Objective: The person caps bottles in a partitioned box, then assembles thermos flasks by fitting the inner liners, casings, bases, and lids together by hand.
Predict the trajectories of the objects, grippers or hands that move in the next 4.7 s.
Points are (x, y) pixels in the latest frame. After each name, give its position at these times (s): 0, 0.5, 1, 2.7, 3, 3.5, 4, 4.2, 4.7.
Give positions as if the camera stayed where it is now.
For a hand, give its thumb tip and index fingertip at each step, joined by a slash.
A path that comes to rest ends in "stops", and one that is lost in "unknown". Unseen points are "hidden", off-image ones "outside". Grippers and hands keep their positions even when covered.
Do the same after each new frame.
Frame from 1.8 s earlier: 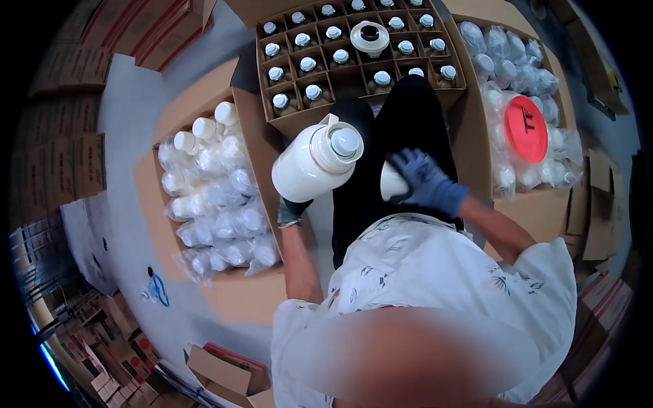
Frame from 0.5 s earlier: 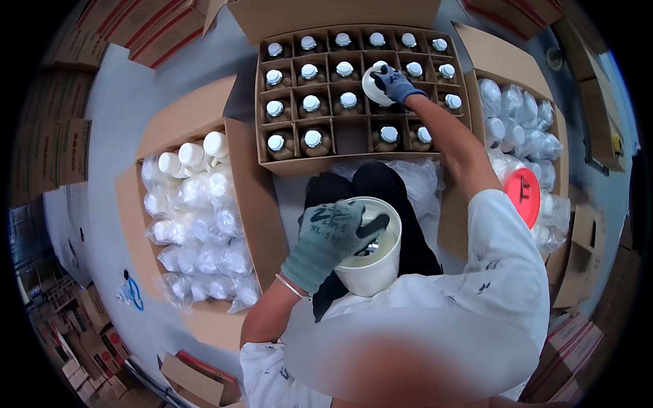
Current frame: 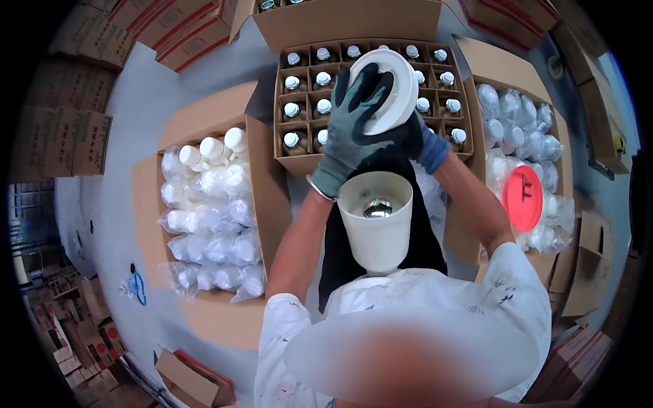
white thermos flask with handle: (377, 224) (377, 224) (375, 239) (405, 216) (403, 219) (383, 207) (360, 206) (324, 202) (326, 206)
white thermos cup lid: hidden (389, 300) (384, 293) (370, 274) (370, 262) (374, 266) (347, 257) (318, 256) (311, 249)
white thermos base with black center: (386, 92) (380, 125) (377, 218) (464, 221) (464, 228) (439, 194) (409, 185) (356, 164) (357, 177)
red plastic dish: (522, 198) (522, 198) (522, 198) (522, 198) (522, 198) (522, 198) (522, 198) (522, 198) (434, 115)
dark pronged metal wrench: (525, 189) (525, 189) (525, 189) (525, 189) (525, 189) (525, 189) (525, 189) (526, 190) (440, 109)
left hand: (387, 119)/(373, 78) (377, 160)/(374, 120) (368, 229)/(376, 201) (391, 218)/(391, 198) (388, 210)/(393, 194) (362, 194)/(369, 184) (334, 194)/(337, 180) (297, 197)/(303, 185) (291, 189)/(302, 187)
right hand: (385, 96)/(369, 87) (384, 134)/(372, 115) (371, 182)/(362, 171) (451, 211)/(446, 182) (463, 181)/(436, 175) (466, 195)/(462, 170) (490, 194)/(508, 174) (500, 207)/(507, 195) (424, 146)/(423, 139)

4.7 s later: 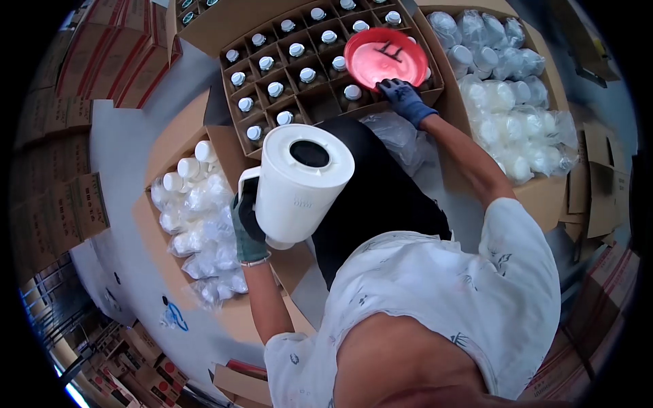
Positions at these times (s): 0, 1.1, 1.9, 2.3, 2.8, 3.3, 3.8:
white thermos flask with handle: (298, 189) (305, 180) (311, 177) (300, 155) (303, 175) (337, 186) (303, 155)
white thermos cup lid: (280, 242) (278, 236) (243, 208) (224, 192) (224, 194) (225, 197) (226, 200)
white thermos base with black center: (308, 154) (317, 164) (320, 172) (313, 172) (305, 173) (350, 189) (329, 163)
red plastic dish: (386, 59) (369, 63) stops
dark pronged metal wrench: (389, 51) (304, 181) (315, 194) (313, 200) (309, 212) (355, 223) (364, 116)
left hand: (249, 188)/(260, 182) (263, 195)/(265, 184) (261, 206)/(259, 194) (301, 237)/(303, 219) (235, 189)/(248, 176) (297, 199)/(304, 187) (243, 182)/(238, 167)
right hand: (384, 95)/(381, 88) (338, 164)/(297, 163) (327, 193)/(297, 182) (343, 141)/(327, 139) (318, 206)/(280, 215) (348, 244)/(326, 264) (350, 136)/(345, 133)

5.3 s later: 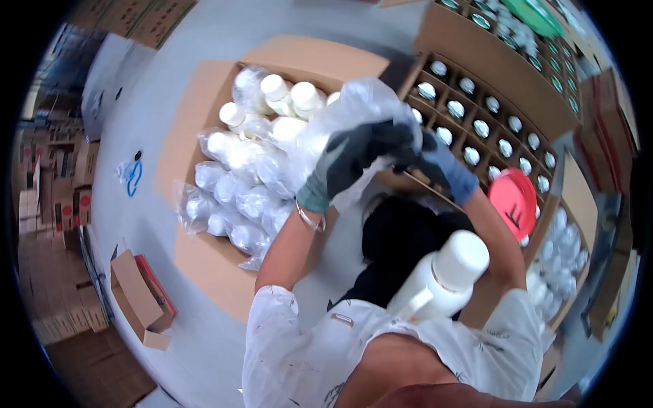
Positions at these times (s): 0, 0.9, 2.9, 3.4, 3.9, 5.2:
clear plastic bag: (352, 122) (445, 208) (257, 118) stops
white thermos flask with handle: (243, 120) (243, 120) (232, 123) (233, 113) (361, 141) (428, 286)
white thermos cup lid: (232, 113) (232, 113) (226, 114) (226, 103) (293, 142) hidden
left hand: (359, 127)/(391, 132) (413, 255)/(423, 241) (226, 123)/(229, 126) (241, 122)/(242, 123) (313, 207)/(298, 169) (396, 258)/(420, 253)
right hand: (398, 159)/(390, 131) (495, 254)/(509, 238) (358, 222)/(348, 208) (363, 225)/(353, 209) (432, 199)/(449, 167) (504, 280)/(507, 262)

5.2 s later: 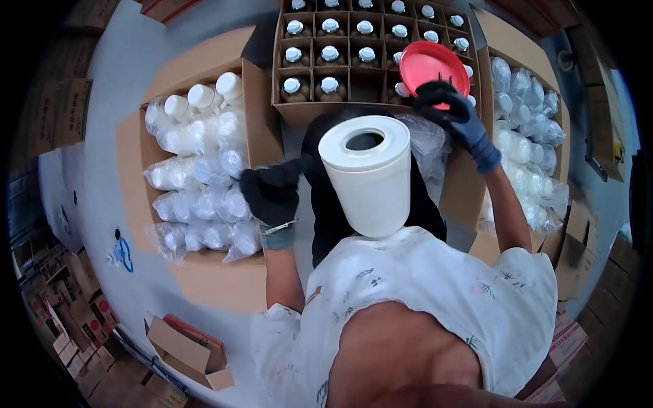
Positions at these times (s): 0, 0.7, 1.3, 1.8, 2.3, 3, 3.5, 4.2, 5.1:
white thermos flask with handle: (371, 184) (371, 184) (371, 184) (371, 184) (371, 184) (336, 210) (320, 177) (307, 181) (321, 187)
white thermos cup lid: hidden hidden hidden hidden hidden (416, 221) (413, 241) (413, 241) (398, 199)
white thermos base with black center: (364, 142) (325, 68) (352, 54) (368, 43) stops
silver glass thermos liner: (330, 89) (330, 89) (330, 89) (327, 87) (334, 69) (338, 112) (340, 136) (344, 170) hidden
left hand: (270, 165)/(298, 150) (289, 73)/(312, 61) (329, 77)/(325, 52) (288, 74)/(285, 66) (284, 50)/(299, 36) (318, 216)/(307, 194) (277, 177)/(284, 163) (313, 195)/(304, 174) (310, 189)/(303, 168)
right hand: (421, 130)/(411, 111) (350, 71)/(341, 34) (356, 43)/(351, 38) (326, 95)/(315, 78) (392, 127)/(383, 74) (411, 241)/(417, 197) (363, 197)/(347, 127) (360, 220)/(361, 159) (402, 219)/(407, 175)

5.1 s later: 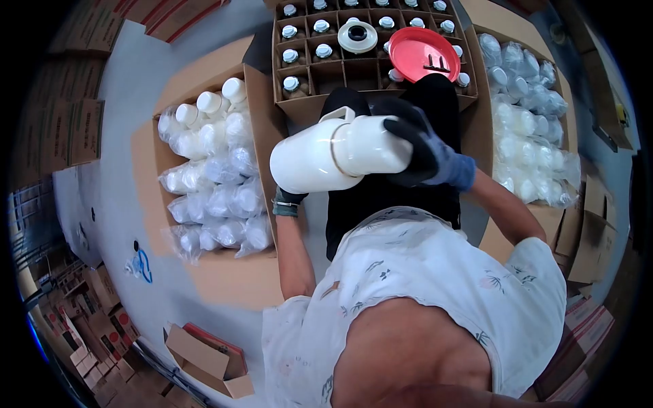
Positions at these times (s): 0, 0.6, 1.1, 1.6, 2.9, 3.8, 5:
dark pronged metal wrench: (436, 65) (436, 65) (436, 65) (436, 65) (436, 65) (436, 65) (414, 44)
white thermos flask with handle: (316, 158) (330, 125) (359, 126) (355, 122) (397, 180) (424, 146) (327, 128)
white thermos cup lid: (380, 145) (397, 148) hidden hidden hidden (340, 142) hidden
white thermos base with black center: (357, 37) (357, 37) (353, 36) (330, 24) (417, 172) (464, 149) (342, 117)
left hand: (314, 174)/(305, 153) (287, 126)/(285, 110) (372, 121)/(353, 114) (332, 28)/(324, 8) (368, 147)/(360, 127) (397, 155)/(407, 133) (270, 114)/(276, 111)
right hand: (393, 172)/(384, 119) (414, 129)/(397, 157) (359, 43)/(345, 29) (330, 19)/(325, 4) (438, 182)/(438, 155) (444, 135)/(438, 112) (430, 63)/(428, 54)

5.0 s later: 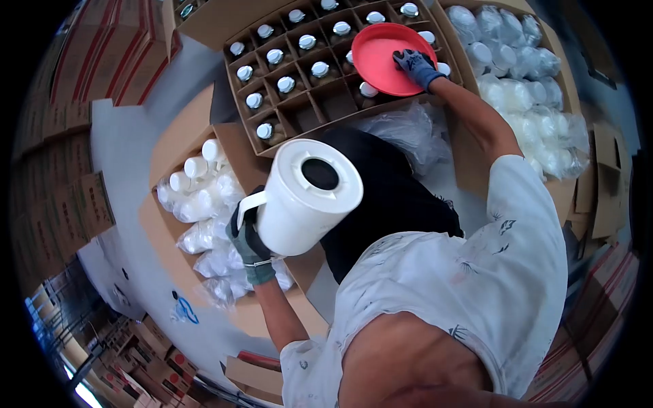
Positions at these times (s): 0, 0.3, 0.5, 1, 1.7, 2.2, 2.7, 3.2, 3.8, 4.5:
dark pronged metal wrench: (374, 58) (361, 57) (330, 163) (347, 127) (367, 87) (324, 160) (402, 57) (397, 67) stops
white thermos flask with handle: (304, 202) (301, 194) (307, 193) (317, 189) (300, 175) (312, 173) (378, 210) (378, 197) (378, 205) (378, 205)
white thermos cup lid: hidden hidden hidden hidden hidden hidden (336, 163) (352, 156) (348, 164) (348, 164)
white thermos base with black center: (318, 174) (311, 165) (319, 169) (355, 187) (310, 156) (337, 159) hidden hidden hidden hidden
clear plastic bag: (166, 194) (166, 194) (166, 194) (166, 194) (166, 194) (166, 194) (166, 194) (165, 196) (177, 153) (277, 95)
left hand: (245, 209)/(251, 198) (247, 202)/(256, 196) (264, 203)/(269, 194) (279, 238)/(277, 224) (246, 203)/(244, 191) (249, 210)/(246, 198) (341, 239)/(353, 234) (167, 196)/(168, 206) (170, 171)/(175, 147) (265, 141)/(242, 126)
right hand: (401, 65)/(396, 55) (371, 61)/(362, 61) (352, 152)/(322, 131) (343, 162)/(335, 154) (375, 85)/(364, 62) (333, 176)/(314, 158) (398, 61)/(399, 60) (274, 176)/(269, 154) (205, 138)/(199, 124) (293, 132)/(265, 100)

